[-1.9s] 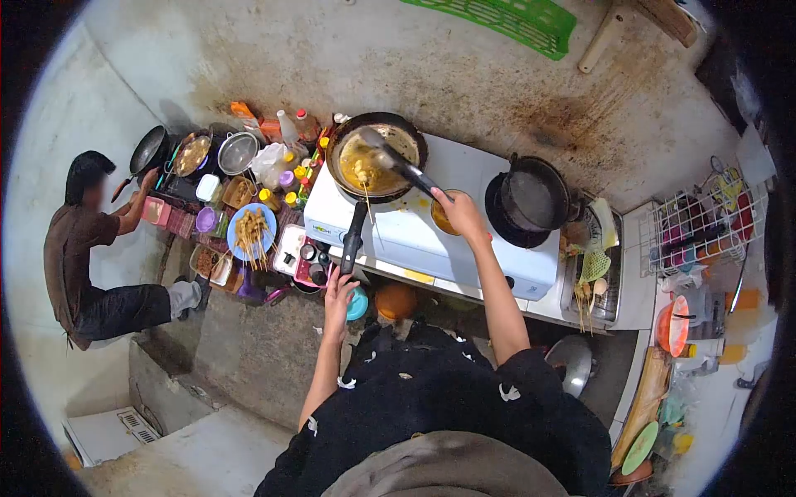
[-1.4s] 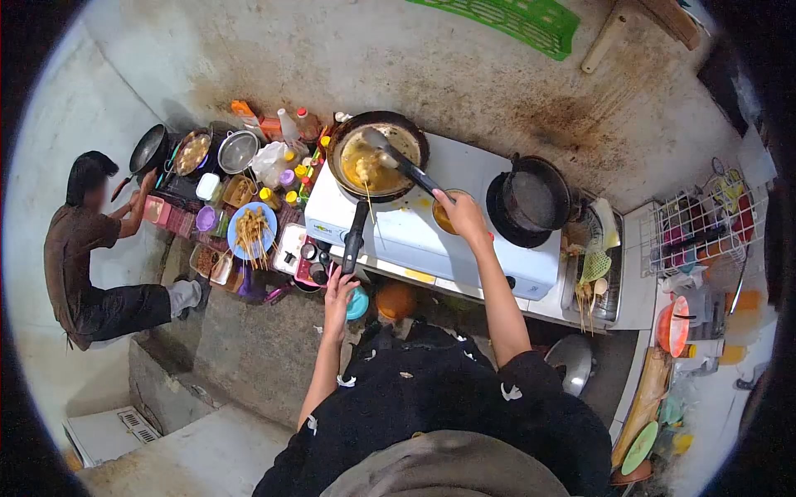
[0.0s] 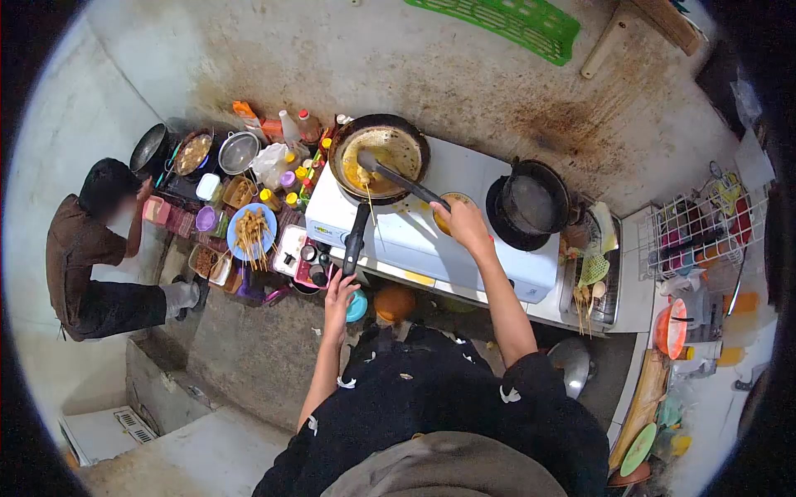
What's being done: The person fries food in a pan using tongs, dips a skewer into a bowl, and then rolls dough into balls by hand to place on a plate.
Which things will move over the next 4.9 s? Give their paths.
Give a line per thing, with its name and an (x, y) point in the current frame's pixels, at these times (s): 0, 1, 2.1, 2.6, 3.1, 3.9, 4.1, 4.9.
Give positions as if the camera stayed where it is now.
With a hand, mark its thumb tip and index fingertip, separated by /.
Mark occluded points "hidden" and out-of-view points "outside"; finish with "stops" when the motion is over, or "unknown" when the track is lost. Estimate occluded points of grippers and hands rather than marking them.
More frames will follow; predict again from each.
black kitchen tongs: (404, 181) (400, 162) (422, 174) (392, 173) (393, 176) (541, 201) (551, 203) (543, 183)
egg-coated food skewer: (368, 190) (377, 172) (375, 166) (372, 168) stops
left hand: (347, 282)/(341, 268) (343, 288)/(342, 275) (349, 291)/(347, 279) (357, 293)/(357, 281) (355, 296)/(355, 284) (377, 306)/(380, 296) (382, 309)/(385, 298) (387, 318)/(391, 308)
right hand: (431, 204)/(447, 208) (426, 182)/(438, 169) (442, 197)/(454, 186) (414, 197)/(424, 178) (419, 199)/(427, 180) (535, 234)/(557, 225) (546, 237)/(571, 232) (540, 226)/(563, 218)

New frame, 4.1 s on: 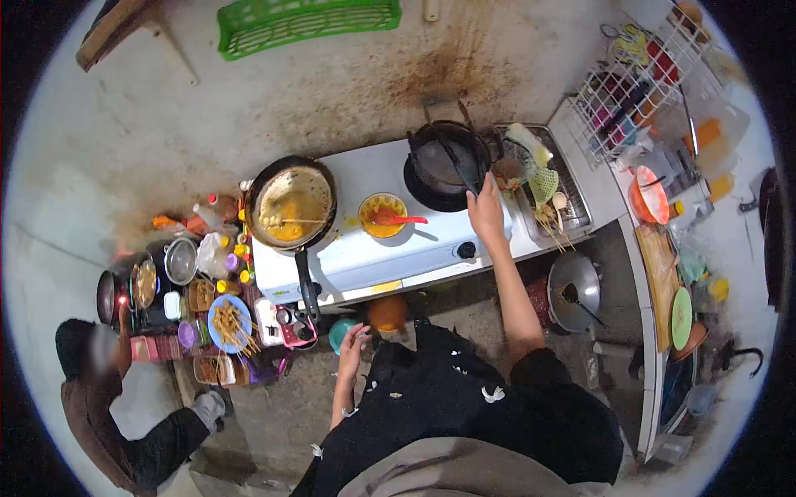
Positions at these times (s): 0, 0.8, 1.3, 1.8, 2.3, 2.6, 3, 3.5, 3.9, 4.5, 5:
black kitchen tongs: (458, 157) (437, 146) (297, 201) (295, 195) (301, 205) (306, 196) (355, 178) (466, 174) (542, 190) (565, 221) (562, 218)
left hand: (363, 335)/(362, 324) (372, 339)/(372, 328) (305, 332)/(303, 323) (303, 327)/(305, 317) (303, 329)/(306, 319) (302, 328)/(305, 319) (328, 339)/(330, 332) (427, 322)/(428, 314) (483, 316)/(482, 309) (536, 292)/(539, 287) (546, 247)/(544, 243)
right hand: (471, 191)/(492, 172) (452, 188)/(473, 166) (317, 206)/(324, 189) (315, 185)/(299, 166) (320, 198)/(309, 179) (323, 194)/(317, 174) (387, 211)/(397, 182) (483, 208)/(501, 190) (562, 221)/(578, 205) (583, 245)/(592, 238) (578, 241)/(586, 231)

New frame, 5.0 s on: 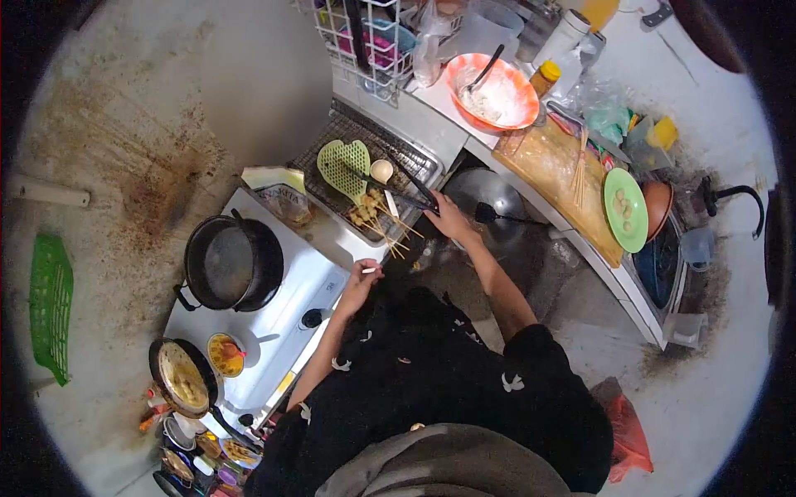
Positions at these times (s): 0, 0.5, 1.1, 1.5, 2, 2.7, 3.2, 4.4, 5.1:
large lump of white dough: (480, 102) (480, 102) (480, 102) (487, 108) (478, 99) (493, 101) (490, 108) (508, 101) (508, 101)
small white dough ball: hidden hidden hidden hidden hidden (511, 102) (541, 103) hidden hidden
left hand: (377, 271)/(376, 263) (396, 246)/(403, 247) (446, 220)/(444, 209) (512, 100)/(513, 88) (502, 103)/(500, 80) (512, 106)/(506, 98) (493, 105)/(493, 96) (589, 137)/(593, 138) (605, 141)/(607, 144)
right hand: (425, 214)/(432, 190) (408, 237)/(413, 237) (530, 187)/(527, 177) (509, 107)/(504, 100) (498, 116)/(495, 108) (511, 104)/(507, 101) (544, 106)/(533, 98) (594, 148)/(605, 115) (601, 156)/(614, 117)

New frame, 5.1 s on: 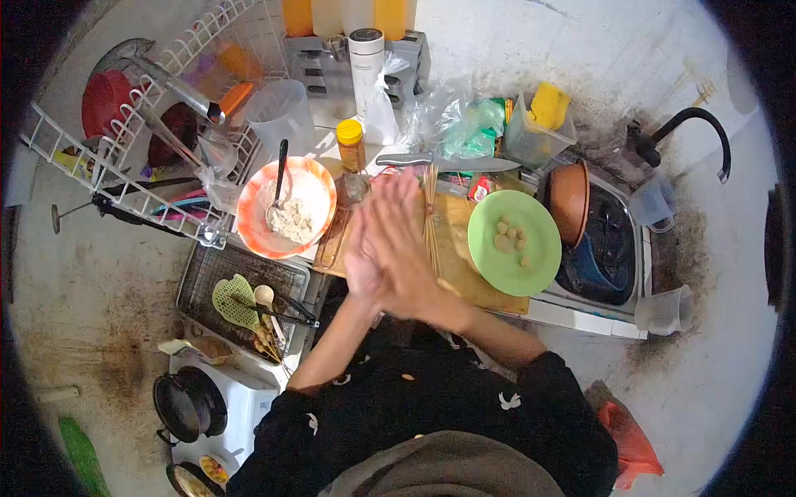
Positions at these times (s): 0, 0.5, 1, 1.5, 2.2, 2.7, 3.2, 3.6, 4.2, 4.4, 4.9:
small white dough ball: hidden hidden hidden hidden (427, 248) (415, 250) (401, 252) (402, 264) (434, 256) (417, 258) (423, 251)
left hand: (391, 225)/(419, 207) (394, 223)/(421, 193) (397, 203)/(415, 180) (400, 207)/(425, 190) (393, 208)/(409, 171) (403, 203)/(423, 178) unknown
right hand: (354, 280)/(373, 197) (416, 205)/(439, 148) (406, 193)/(452, 148) (403, 204)/(442, 147) (484, 218)/(451, 150) (424, 238)/(444, 168) (419, 273)/(422, 190) (428, 288)/(423, 208) (488, 239)/(471, 160) (444, 271)/(450, 192) (437, 250)/(447, 183)

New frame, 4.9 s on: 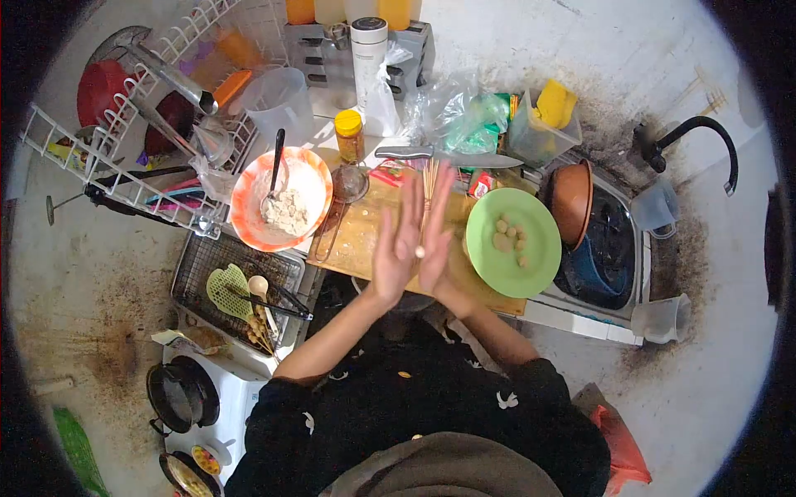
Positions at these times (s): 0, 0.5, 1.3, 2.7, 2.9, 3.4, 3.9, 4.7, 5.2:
small white dough ball: (419, 251) (404, 244) (384, 236) hidden hidden hidden hidden hidden hidden
small white dough ball: hidden hidden hidden hidden hidden hidden hidden (383, 261) (408, 260)
left hand: (386, 208)/(413, 176) (415, 230)/(411, 203) (336, 247)/(330, 221) (323, 206)/(345, 171) (324, 221)/(348, 183) (373, 208)/(398, 195) (349, 280)/(314, 216) (342, 211)/(376, 167) (380, 231)/(408, 200)
right hand: (434, 251)/(447, 180) (426, 212)/(451, 166) (371, 180)/(368, 155) (304, 227)/(332, 156) (330, 247)/(345, 176) (351, 223)/(382, 151) (342, 286)/(344, 206) (378, 265)/(393, 183) (385, 226)/(421, 156)

